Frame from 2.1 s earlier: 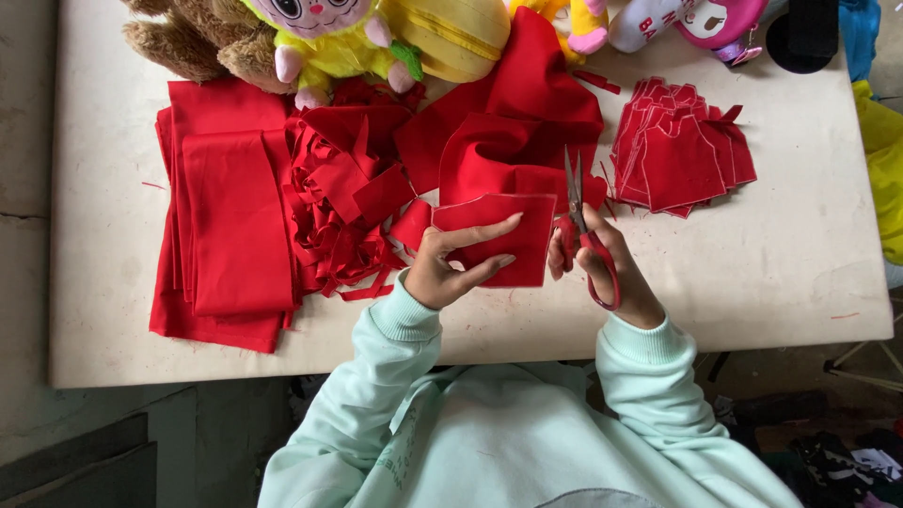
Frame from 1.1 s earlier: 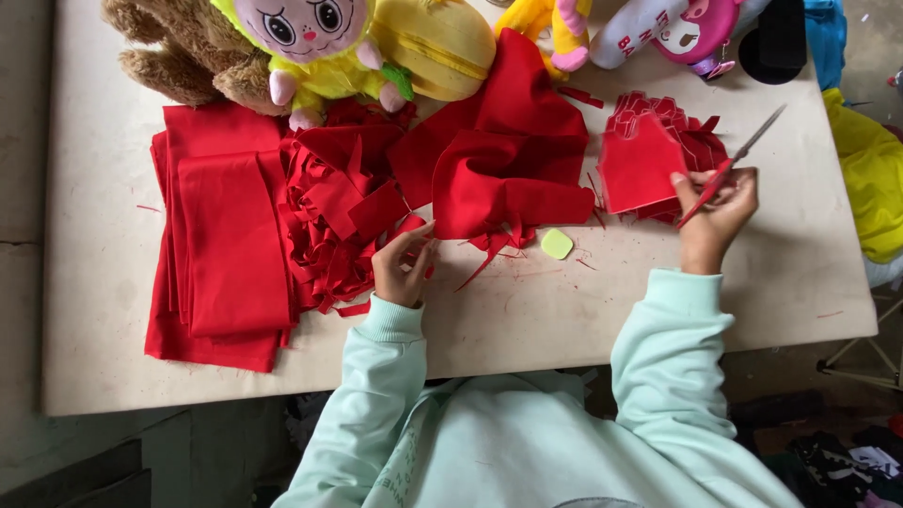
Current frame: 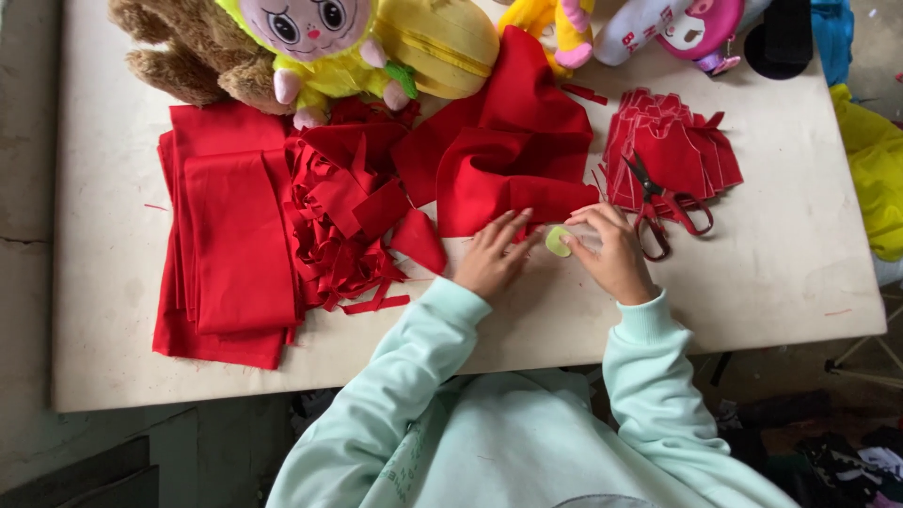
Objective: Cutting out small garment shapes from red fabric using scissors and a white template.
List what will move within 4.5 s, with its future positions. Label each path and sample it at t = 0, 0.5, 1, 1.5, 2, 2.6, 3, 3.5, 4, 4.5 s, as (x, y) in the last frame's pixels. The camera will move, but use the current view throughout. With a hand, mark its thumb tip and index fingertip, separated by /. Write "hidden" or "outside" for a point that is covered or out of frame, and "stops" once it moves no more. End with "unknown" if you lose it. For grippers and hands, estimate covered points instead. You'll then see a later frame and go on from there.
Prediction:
yellow-green tailor's chalk: (559, 241) (558, 247) (588, 254) (606, 227) hidden hidden hidden (617, 224) stops
white garment template: hidden hidden (415, 237) (418, 230) (421, 223) (434, 232) (476, 257) (481, 264) (478, 263) (517, 240)
bunch of red fabric trimmings: (514, 236) (431, 239) hidden hidden hidden hidden hidden hidden hidden hidden
left hand: (526, 254)/(543, 232) (454, 250)/(453, 253) (399, 242)/(401, 216) (462, 186)/(435, 134) (433, 248)/(409, 214) (448, 247)/(428, 209) (489, 286)/(466, 218) (479, 296)/(464, 226) (470, 294)/(459, 224) (403, 243)/(406, 235)
right hand: (568, 237)/(565, 224) (550, 269)/(560, 236) (587, 255)/(594, 236) (565, 240)/(587, 200) (574, 219)/(574, 200) (575, 213)/(575, 198) (568, 209)/(589, 192) (489, 289)/(494, 261) (480, 288)/(477, 247) (528, 239)/(528, 232)

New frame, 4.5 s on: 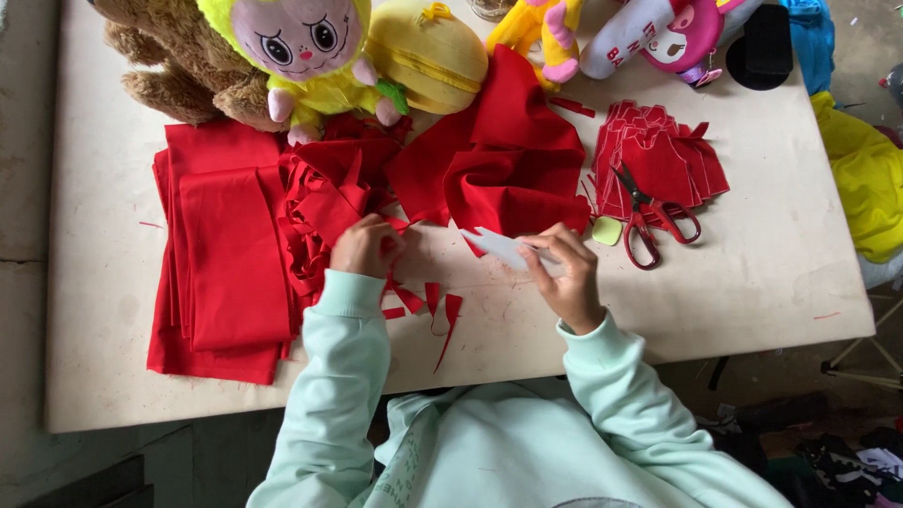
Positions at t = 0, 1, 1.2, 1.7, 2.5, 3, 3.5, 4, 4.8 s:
white garment template: (508, 250) (588, 184) (601, 167) (529, 186) (551, 168) (534, 136) (548, 139) (529, 229) (528, 242)
large red fabric sheet: (497, 161) (492, 171) (493, 193) (491, 201) (497, 199) (495, 184) stops
left hand: (396, 254)/(399, 246) (467, 227)/(425, 168) (456, 275)/(440, 188) (473, 228)/(471, 212) (441, 204)/(428, 212) (469, 218)/(456, 195) (488, 258)/(478, 193) (482, 270)/(465, 188) (501, 276)/(465, 189)
right hand: (519, 248)/(519, 242) (619, 191)/(613, 191) (633, 187)/(624, 189) (551, 197)/(554, 199) (570, 175)/(576, 182) (553, 140)/(565, 162) (565, 157)/(574, 167) (545, 241)/(546, 201) (544, 256)/(548, 215)

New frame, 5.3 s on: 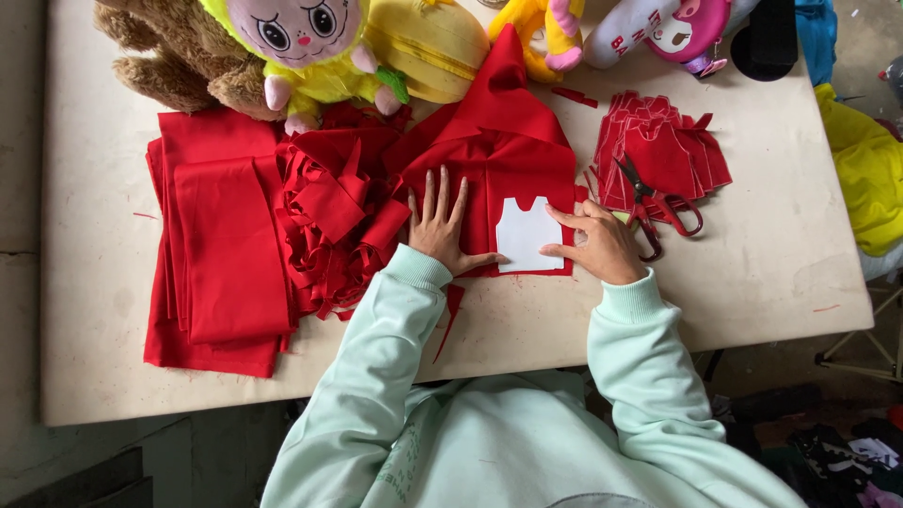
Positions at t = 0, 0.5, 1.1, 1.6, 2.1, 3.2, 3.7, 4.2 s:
left hand: (502, 264)/(467, 179) (502, 262)/(466, 179) (502, 260)/(468, 179) (480, 220)/(467, 180) stops
right hand: (546, 248)/(550, 209) (548, 251)/(553, 211) (551, 252)/(555, 207) (527, 262)/(533, 224) (533, 256)/(522, 239) (548, 264)/(549, 209) stops

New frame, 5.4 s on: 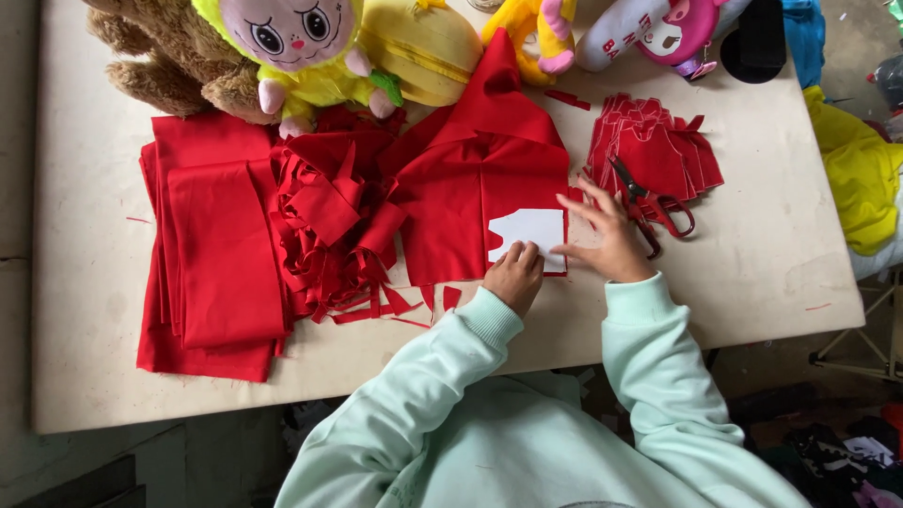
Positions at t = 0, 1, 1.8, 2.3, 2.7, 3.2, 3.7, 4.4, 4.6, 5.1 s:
yellow-green tailor's chalk: hidden (595, 248) (592, 228) (588, 220) (588, 217) (591, 213) (580, 224) (582, 215) (586, 214) (593, 210)
left hand: (529, 272)/(537, 255) (540, 262)/(545, 235) (544, 260)/(551, 235) (546, 258)/(551, 234) (544, 261)/(549, 237) (544, 262)/(549, 237) (543, 261)/(550, 236) (534, 275)/(544, 215) (527, 275)/(534, 206) (546, 254)/(549, 249)
right hand: (552, 252)/(559, 202) (593, 265)/(590, 237) (580, 235)/(589, 231) (575, 221)/(587, 219) (577, 218)/(588, 219) (581, 218)/(588, 213) (570, 225)/(579, 223) (583, 209)/(585, 202) (586, 206)/(588, 200) (591, 203)/(596, 198)

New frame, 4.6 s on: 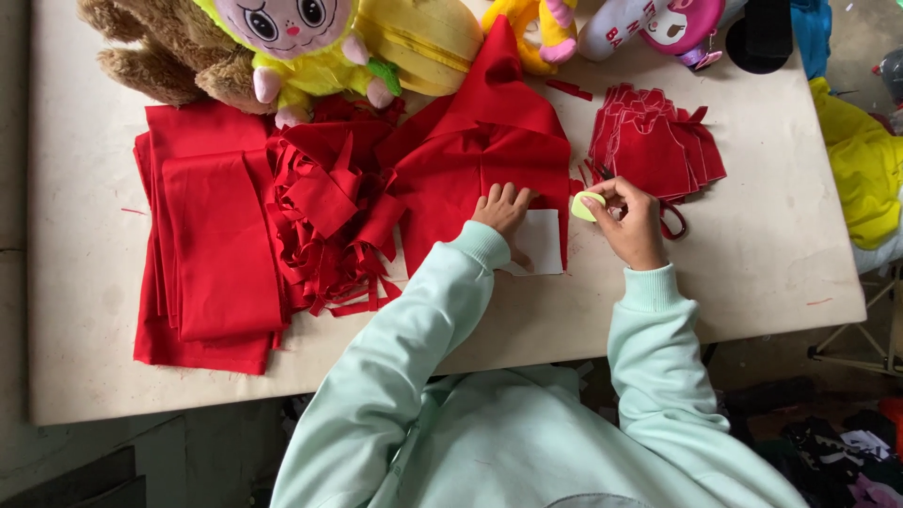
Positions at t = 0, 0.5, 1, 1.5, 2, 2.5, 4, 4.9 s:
yellow-green tailor's chalk: (586, 206) (592, 202) (593, 203) (589, 202) (590, 201) (555, 225) (514, 203) (490, 197)
left hand: (525, 268)/(532, 198) (544, 247)/(547, 242) (533, 290)/(550, 247) (542, 288)/(553, 246) (547, 289)/(553, 248) (547, 291)/(552, 247) (526, 252)/(542, 226) (528, 254)/(538, 232)
right hand: (585, 198)/(587, 192) (590, 195)/(595, 190) (590, 195)/(594, 190) (587, 194)/(592, 189) (589, 194)/(593, 189) (555, 219)/(555, 210) (510, 194)/(512, 185) (497, 198)/(499, 196)

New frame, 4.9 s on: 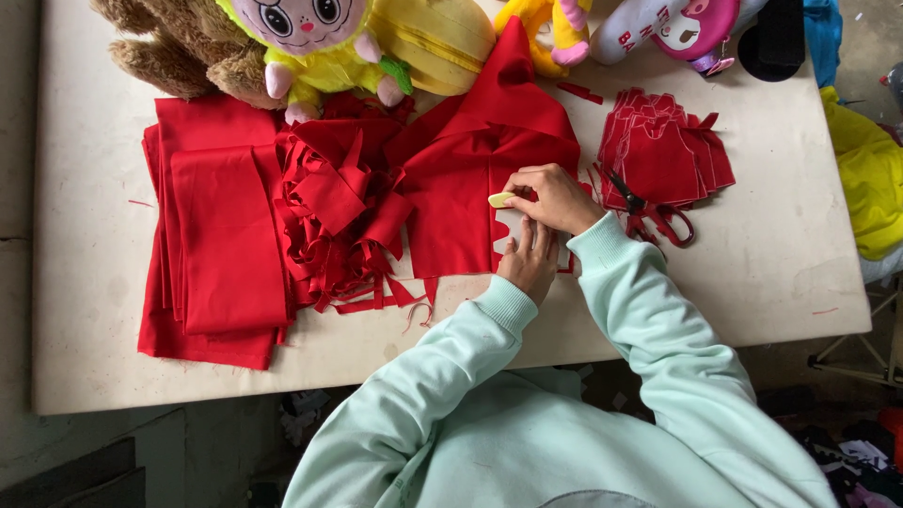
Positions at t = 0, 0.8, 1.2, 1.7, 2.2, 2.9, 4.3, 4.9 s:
yellow-green tailor's chalk: (501, 200) (508, 203) (508, 197) (505, 202) (514, 203) (521, 189) stops
left hand: (536, 258)/(546, 237) (555, 267)/(553, 234) stops
right hand: (508, 202)/(510, 199) (516, 204)/(519, 200) (517, 199)/(519, 194) (514, 206)/(517, 200) (523, 202)/(522, 199) (530, 191)/(531, 187) (530, 200)/(526, 199) (532, 196)/(531, 192)

